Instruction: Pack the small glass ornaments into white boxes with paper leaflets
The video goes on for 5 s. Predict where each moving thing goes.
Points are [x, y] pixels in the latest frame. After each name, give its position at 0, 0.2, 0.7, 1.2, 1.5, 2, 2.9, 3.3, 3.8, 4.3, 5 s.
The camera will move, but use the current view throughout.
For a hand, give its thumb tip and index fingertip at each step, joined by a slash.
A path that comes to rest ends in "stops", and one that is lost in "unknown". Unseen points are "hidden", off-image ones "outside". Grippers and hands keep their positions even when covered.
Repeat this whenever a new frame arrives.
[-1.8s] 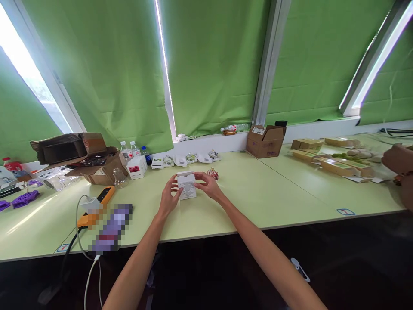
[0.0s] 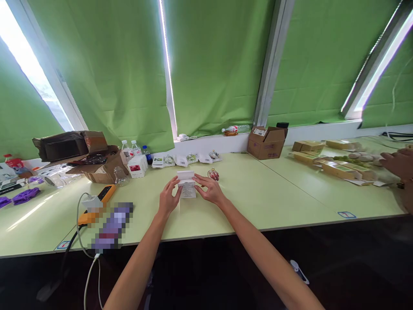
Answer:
small white printed box: [187, 185] [187, 185] [187, 185] [187, 184] [186, 184] [187, 184] [186, 183] [186, 183] [177, 188] [177, 186] [167, 184]
left hand: [181, 189]/[181, 182] [182, 190]/[182, 182] [185, 192]/[182, 181] [186, 192]/[182, 181] [186, 192]/[182, 181] [186, 192]/[181, 182] [185, 191]/[175, 176] [185, 191]/[181, 183] [173, 186]/[164, 181] [181, 193]/[179, 188] [171, 192]/[171, 186]
right hand: [197, 187]/[192, 178] [196, 188]/[191, 178] [196, 189]/[191, 178] [194, 190]/[191, 180] [194, 191]/[192, 180] [195, 191]/[192, 180] [196, 189]/[194, 173] [196, 189]/[193, 180] [197, 191]/[193, 188] [197, 191]/[194, 190] [210, 178]/[208, 175]

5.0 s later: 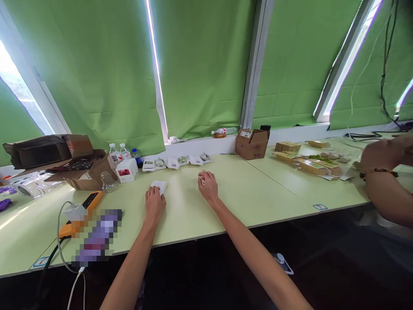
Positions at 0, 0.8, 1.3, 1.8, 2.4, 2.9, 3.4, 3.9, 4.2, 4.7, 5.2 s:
red patterned glass ornament bottle: [203, 177] [203, 177] [198, 180] [185, 189] stops
left hand: [162, 195]/[162, 190] [174, 196]/[173, 200] [177, 195]/[177, 196] [186, 191]/[184, 188] [183, 192]/[181, 193] stops
right hand: [201, 179]/[198, 176] [205, 180]/[208, 175] [201, 183]/[200, 178] [191, 188]/[188, 183] [207, 180]/[203, 173] [196, 189]/[192, 185] [198, 190]/[193, 186] [198, 192]/[193, 190] [196, 191]/[192, 184] [204, 186]/[199, 182] [201, 182]/[197, 180]

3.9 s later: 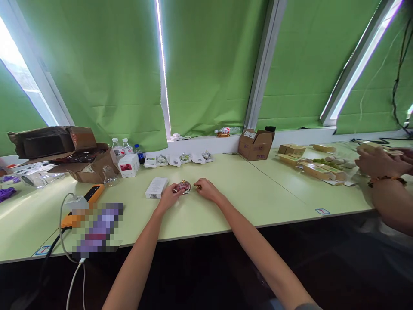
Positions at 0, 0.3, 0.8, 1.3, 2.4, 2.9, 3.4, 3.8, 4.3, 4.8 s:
small gold spray nozzle: [196, 185] [197, 184] [197, 189] [197, 189] [195, 187] [195, 186] [192, 180] [190, 181] stops
right hand: [199, 190]/[194, 188] [197, 189]/[194, 183] [205, 185]/[201, 181] [202, 180]/[199, 178] [196, 191]/[194, 189] [195, 189]/[194, 189] [192, 182]/[190, 180] [191, 182]/[189, 180] stops

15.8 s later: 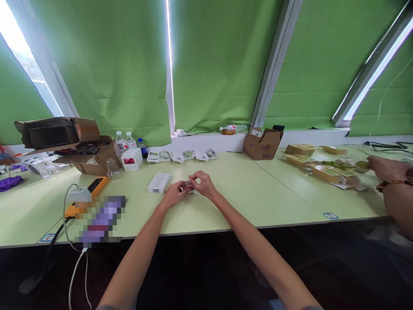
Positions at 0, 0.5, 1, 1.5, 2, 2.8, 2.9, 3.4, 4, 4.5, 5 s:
small gold bottle cap: hidden hidden hidden hidden hidden hidden hidden hidden [208, 180] [205, 177] [198, 175]
right hand: [191, 179]/[191, 182] [191, 179]/[191, 183] [191, 179]/[191, 182] [192, 179]/[190, 181] [191, 179]/[190, 179] [192, 179]/[190, 179] [192, 179]/[190, 179] [195, 176]/[192, 177] [209, 175]/[206, 171] [205, 180]/[203, 177] [198, 173]/[199, 172]

